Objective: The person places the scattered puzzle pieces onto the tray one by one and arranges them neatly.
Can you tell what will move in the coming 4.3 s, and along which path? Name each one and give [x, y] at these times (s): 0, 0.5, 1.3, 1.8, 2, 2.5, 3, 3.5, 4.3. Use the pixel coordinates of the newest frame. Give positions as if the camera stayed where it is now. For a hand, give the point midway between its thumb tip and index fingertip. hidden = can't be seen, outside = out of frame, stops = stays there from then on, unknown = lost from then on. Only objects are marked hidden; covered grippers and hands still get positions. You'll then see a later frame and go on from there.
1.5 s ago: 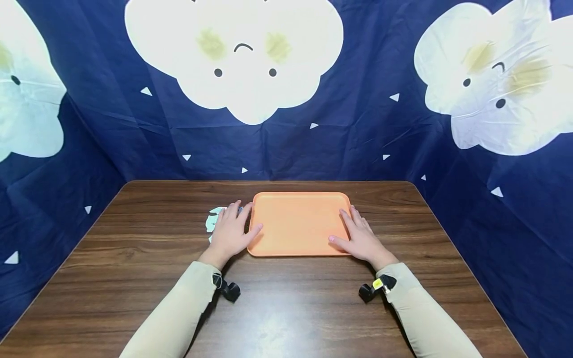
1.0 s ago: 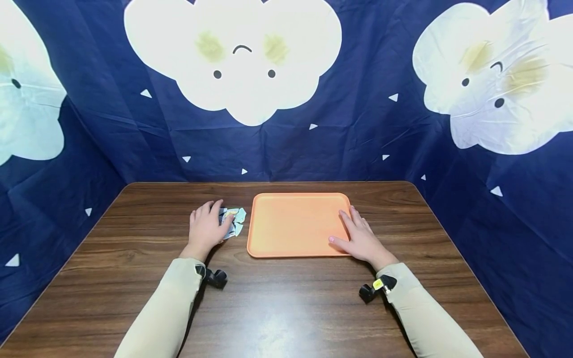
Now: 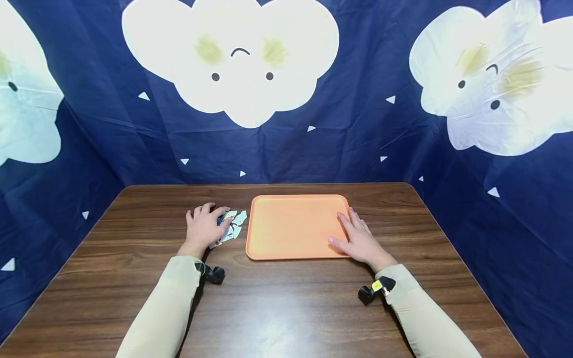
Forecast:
multicolored patterned puzzle piece: [229, 215] [229, 215] [237, 208] [254, 207] [258, 206] [270, 209] [273, 208] [277, 208] [273, 208]
left hand: [221, 214] [221, 216] [230, 208] [247, 206] [252, 206] [263, 208] [268, 210] [269, 210] [249, 204]

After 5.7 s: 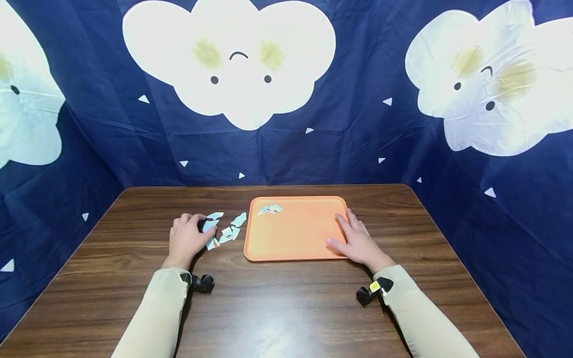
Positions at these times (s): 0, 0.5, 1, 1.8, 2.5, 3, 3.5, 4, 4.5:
wide light blue puzzle piece with dark dot: [209, 226] [211, 226] [215, 222] [241, 210] [263, 206] [277, 207] [289, 208] [296, 209] [297, 209]
left hand: [200, 224] [201, 227] [204, 223] [233, 210] [256, 206] [270, 207] [281, 207] [289, 209] [290, 211]

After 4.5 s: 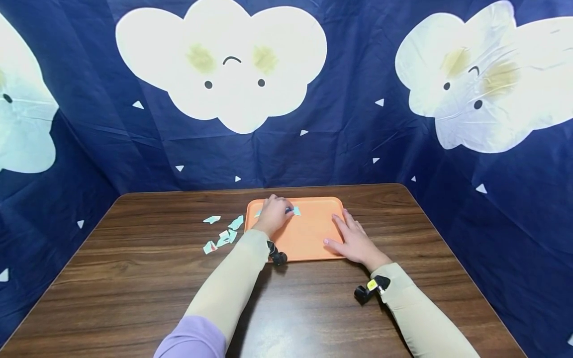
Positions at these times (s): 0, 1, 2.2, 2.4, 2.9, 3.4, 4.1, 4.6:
left hand: [286, 212] [276, 209] [220, 221] [213, 225] [214, 235] [218, 236] [225, 229] [225, 230]

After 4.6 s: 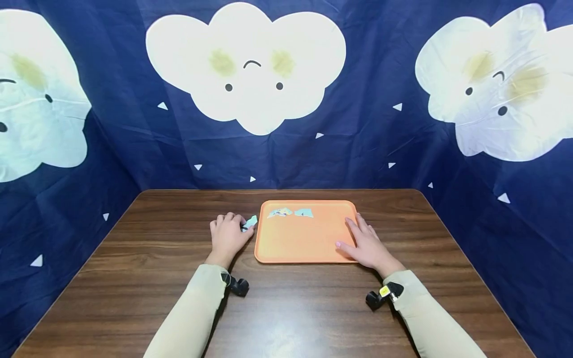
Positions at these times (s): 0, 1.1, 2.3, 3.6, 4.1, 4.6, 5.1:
small light blue puzzle piece: [250, 223] [250, 223] [250, 224] [249, 220] [264, 214] [293, 210] [312, 209]
left hand: [239, 228] [245, 220] [243, 222] [239, 223] [256, 215] [285, 210] [304, 210]

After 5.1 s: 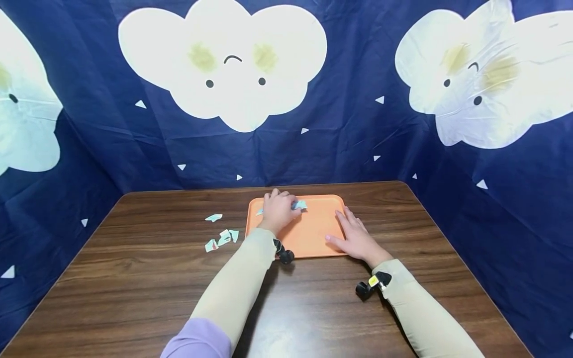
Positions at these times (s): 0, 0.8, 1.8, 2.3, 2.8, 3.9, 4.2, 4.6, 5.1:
small light blue puzzle piece: [300, 205] [314, 209] stops
blue puzzle piece with white tip: [224, 237] [224, 237] [224, 237] [224, 237] hidden [224, 235] [228, 229] [253, 218] [277, 211]
left hand: [291, 206] [305, 209] [292, 202] [259, 213] [231, 225] [215, 236] [219, 230] [246, 220] [271, 213]

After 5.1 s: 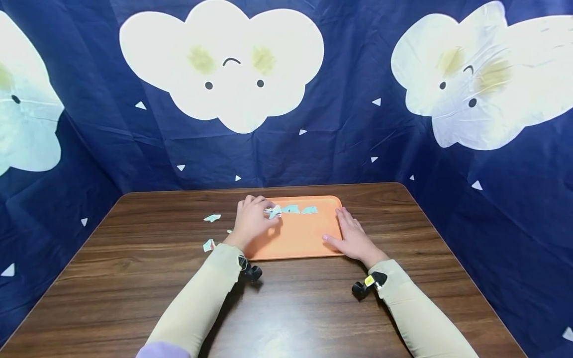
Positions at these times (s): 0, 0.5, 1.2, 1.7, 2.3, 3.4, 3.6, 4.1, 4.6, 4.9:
blue puzzle piece with white tip: [275, 212] [297, 210] [319, 212] [326, 213] stops
left hand: [268, 213] [292, 212] [314, 214] [318, 217] [321, 212] [239, 210] [223, 212] [202, 217] [200, 222] [203, 218]

